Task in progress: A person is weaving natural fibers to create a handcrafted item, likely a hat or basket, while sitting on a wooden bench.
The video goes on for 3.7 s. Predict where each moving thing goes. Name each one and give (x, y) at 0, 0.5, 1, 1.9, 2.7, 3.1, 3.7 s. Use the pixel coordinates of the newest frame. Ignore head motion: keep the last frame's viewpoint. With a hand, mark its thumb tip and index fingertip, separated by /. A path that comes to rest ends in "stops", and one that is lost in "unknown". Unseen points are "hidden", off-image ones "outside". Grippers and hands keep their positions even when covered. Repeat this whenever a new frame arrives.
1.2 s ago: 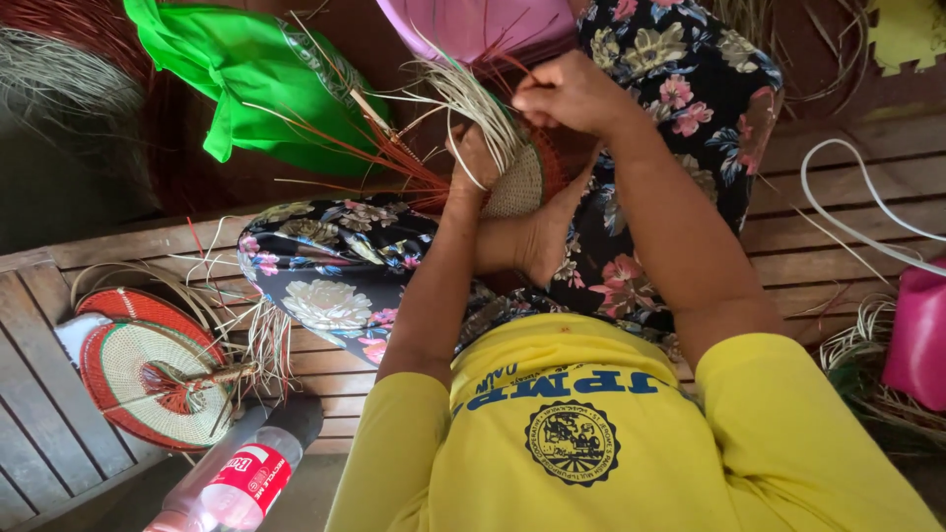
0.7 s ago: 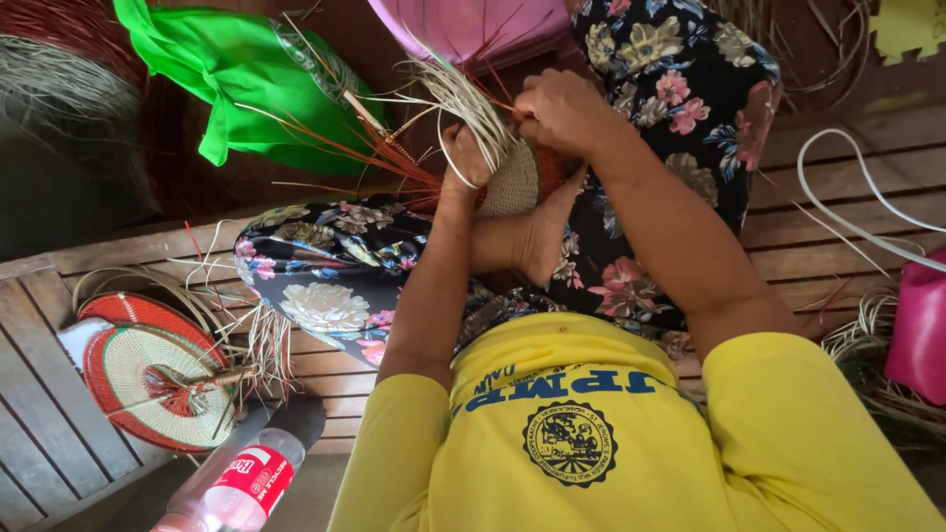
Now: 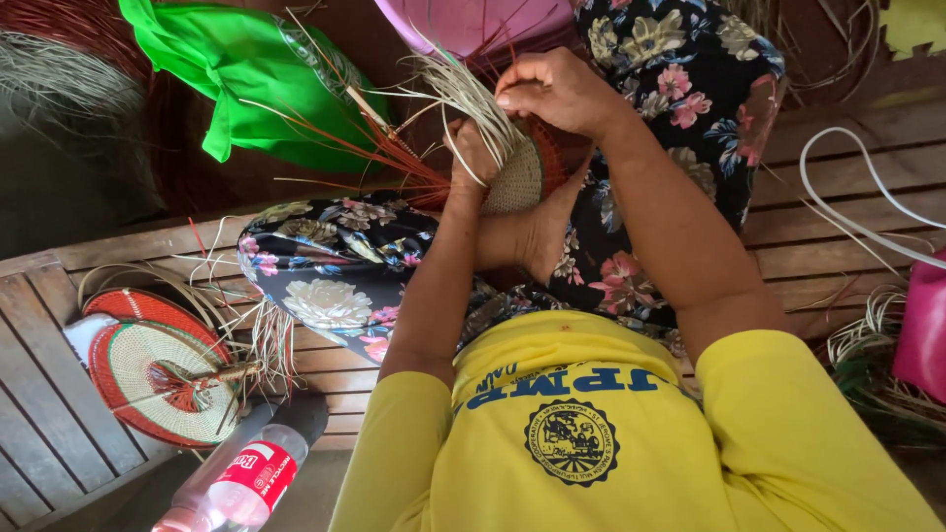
bundle of cream fiber strands: (471, 99) (468, 102) (471, 105) (471, 100) (412, 74) (413, 114) (447, 159)
left hand: (502, 132)/(498, 131) (496, 134)/(495, 139) (497, 141)/(494, 139) (513, 132)/(499, 127) (450, 76)/(449, 55) (433, 35)/(436, 21) (289, 26)/(286, 37)
right hand: (499, 97)/(496, 98) (514, 106)/(516, 110) (506, 104)/(502, 107) (527, 103)/(514, 104) (440, 181)/(445, 184) (532, 249)/(531, 247) (637, 338)/(609, 329)

